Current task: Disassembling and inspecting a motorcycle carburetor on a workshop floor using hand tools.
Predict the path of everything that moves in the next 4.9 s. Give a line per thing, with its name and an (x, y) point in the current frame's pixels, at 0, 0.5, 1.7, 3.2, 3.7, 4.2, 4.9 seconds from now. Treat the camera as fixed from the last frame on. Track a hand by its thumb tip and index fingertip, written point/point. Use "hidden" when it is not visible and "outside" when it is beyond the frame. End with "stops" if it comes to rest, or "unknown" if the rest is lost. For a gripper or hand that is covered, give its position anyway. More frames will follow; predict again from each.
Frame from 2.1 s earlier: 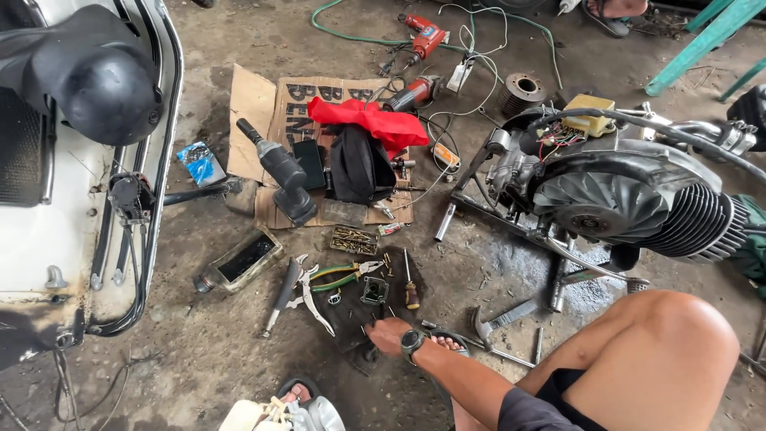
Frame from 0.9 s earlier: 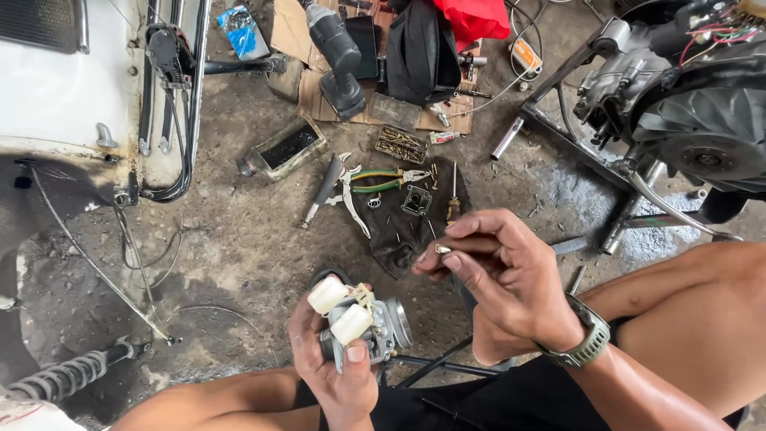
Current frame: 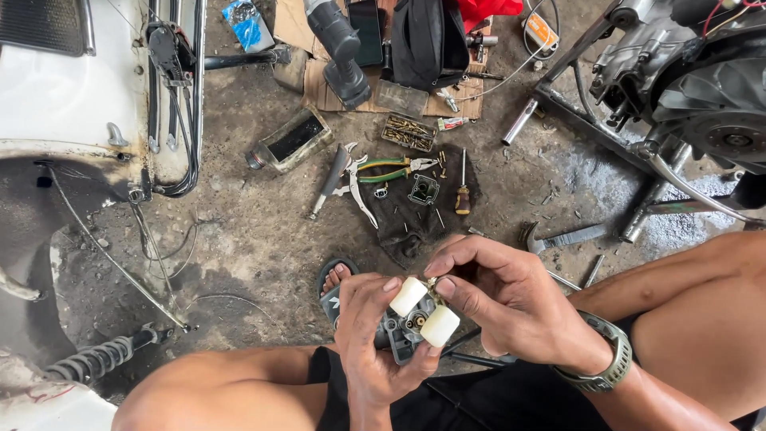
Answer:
metal carburetor body: (413, 332) (441, 360) (438, 344) (416, 328) (415, 328) (402, 327) (394, 345)
cream plastic carburetor float: (425, 310) (420, 306) (417, 303) (420, 291) (433, 301) (436, 323) (457, 311)
small float needle valve: (432, 283) hidden (438, 276) (431, 282) (445, 287) (457, 317) hidden
left hand: (433, 341)/(398, 283) (405, 334)/(435, 279) (428, 337)/(410, 285) (437, 322)/(405, 262) (435, 342)/(391, 262) (376, 344)/(362, 273) (361, 383)/(357, 308)
right hand: (444, 284)/(431, 277) (463, 288)/(443, 290) (454, 282)/(442, 271) (449, 285)/(429, 263) (461, 327)/(441, 245) (450, 364)/(430, 293) (483, 348)/(477, 280)

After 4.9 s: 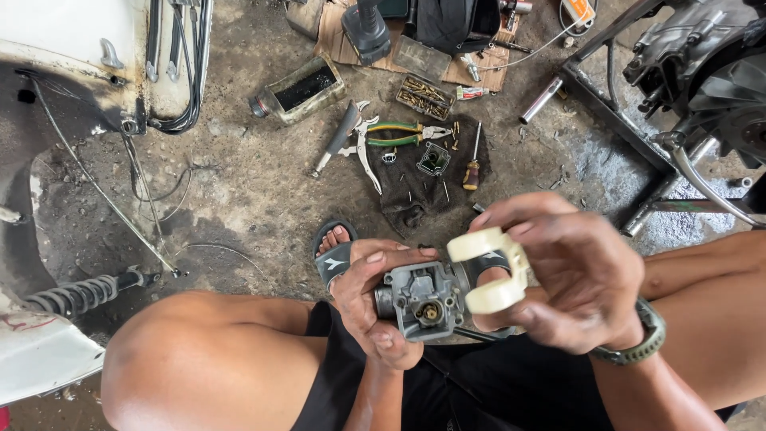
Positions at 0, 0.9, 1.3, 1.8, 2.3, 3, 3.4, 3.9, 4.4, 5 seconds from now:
metal carburetor body: (421, 299) (421, 323) (447, 350) (433, 338) (417, 354) (423, 366) (430, 368) (435, 335) (425, 328) (428, 295)
cream plastic carburetor float: (491, 271) (512, 240) (507, 254) (512, 206) (528, 194) (539, 210) (541, 213) (509, 345) (454, 354) (445, 301)
left hand: (385, 334)/(382, 258) (383, 364)/(365, 311) (394, 387)/(395, 360) (328, 294)/(341, 296) outside (362, 426)/(346, 347) (377, 428)/(348, 350) (389, 374)/(371, 306) (388, 365)/(382, 291) (374, 317)/(384, 241)
right hand: (515, 311)/(517, 239) (530, 275)/(556, 213) (518, 298)/(546, 224) (542, 234)/(577, 163) (540, 235)/(586, 173) (547, 251)/(597, 189) (549, 254)/(599, 194) (528, 388)/(581, 311) (477, 400)/(500, 330) (462, 350)/(470, 279)

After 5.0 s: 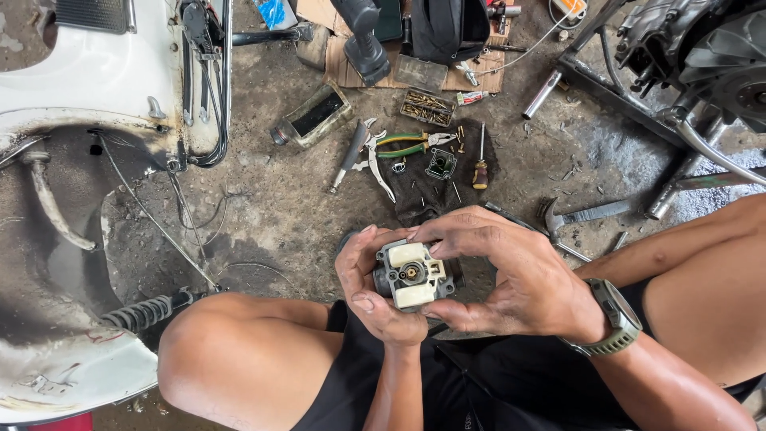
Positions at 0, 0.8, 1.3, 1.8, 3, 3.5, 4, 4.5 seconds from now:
metal carburetor body: (410, 275) (407, 273) (399, 259) (346, 257) (364, 249) (377, 252) (385, 254) (371, 253)
cream plastic carburetor float: (415, 274) (412, 271) (401, 249) (317, 257) (341, 241) (355, 237) (363, 236) (354, 234)
thin metal float pivot pin: (423, 201) (423, 201) (423, 201) (423, 201) hidden (374, 170) (361, 208) (356, 218)
left hand: (361, 295)/(372, 233) (357, 289)/(374, 230) (402, 285)/(375, 222) (320, 277)/(303, 238) (337, 258)/(330, 230) (350, 253)/(339, 233) (361, 244)/(354, 227) (358, 245)/(348, 227)
right hand: (434, 316)/(434, 253) (432, 307)/(427, 266) (419, 278)/(415, 240) (402, 135)/(397, 132) (428, 201)/(425, 198) (380, 169)/(381, 167) (371, 205)/(366, 201) (362, 219)/(357, 215)

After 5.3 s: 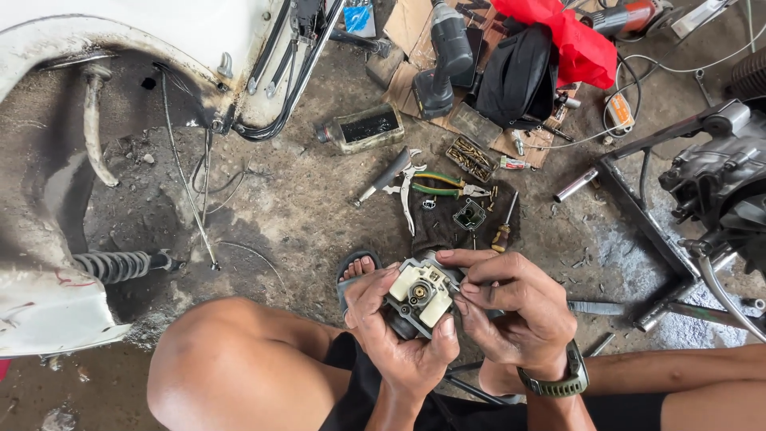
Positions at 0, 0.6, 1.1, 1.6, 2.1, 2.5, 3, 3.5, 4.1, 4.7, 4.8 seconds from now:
metal carburetor body: (418, 299) (427, 308) (429, 310) (437, 315) (451, 318) (455, 318) (481, 293) (562, 286) (623, 308) (579, 234) (580, 225)
cream plastic carburetor float: (421, 295) (429, 306) (432, 306) (442, 312) (460, 335) (463, 332) (524, 339) (558, 359) hidden hidden hidden
thin metal float pivot pin: (454, 283) (468, 303) (473, 305) hidden hidden hidden hidden hidden hidden hidden hidden
left hand: (446, 320)/(395, 275) (455, 333)/(400, 288) (461, 335)/(406, 285) (472, 346)/(416, 287) (492, 371)/(433, 325) (489, 365)/(430, 312) (502, 351)/(509, 353) outside/(491, 269) (574, 344)/(554, 253) (541, 266)/(512, 193) (548, 264)/(520, 195)
right hand: (461, 304)/(477, 306) (476, 320)/(478, 315) (487, 318)/(473, 310) (491, 313)/(476, 290) (512, 331)/(505, 322) (510, 331)/(504, 291) (563, 297)/(487, 248) (639, 329)/(628, 214) (739, 365)/(692, 237) (659, 269)/(634, 178) (653, 252)/(620, 168)

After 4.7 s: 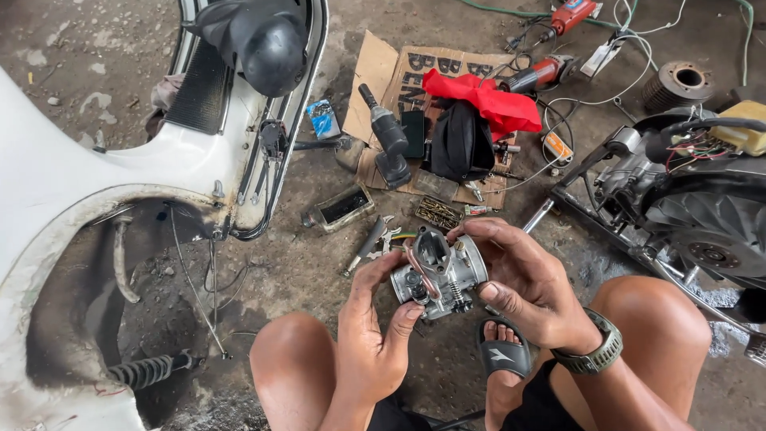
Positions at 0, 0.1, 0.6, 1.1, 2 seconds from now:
metal carburetor body: (438, 274) (443, 267) (506, 262) (487, 267) (450, 259)
cream plastic carburetor float: hidden hidden (484, 307) (488, 295) (498, 267)
left hand: (415, 303)/(397, 253) (424, 300)/(402, 254) (477, 303)/(438, 242) (490, 317)/(449, 247) (468, 312)/(431, 238)
right hand: (487, 289)/(466, 229) (489, 277)/(466, 221) (532, 240)/(477, 218) (508, 256)/(488, 226) (488, 308)/(489, 238)

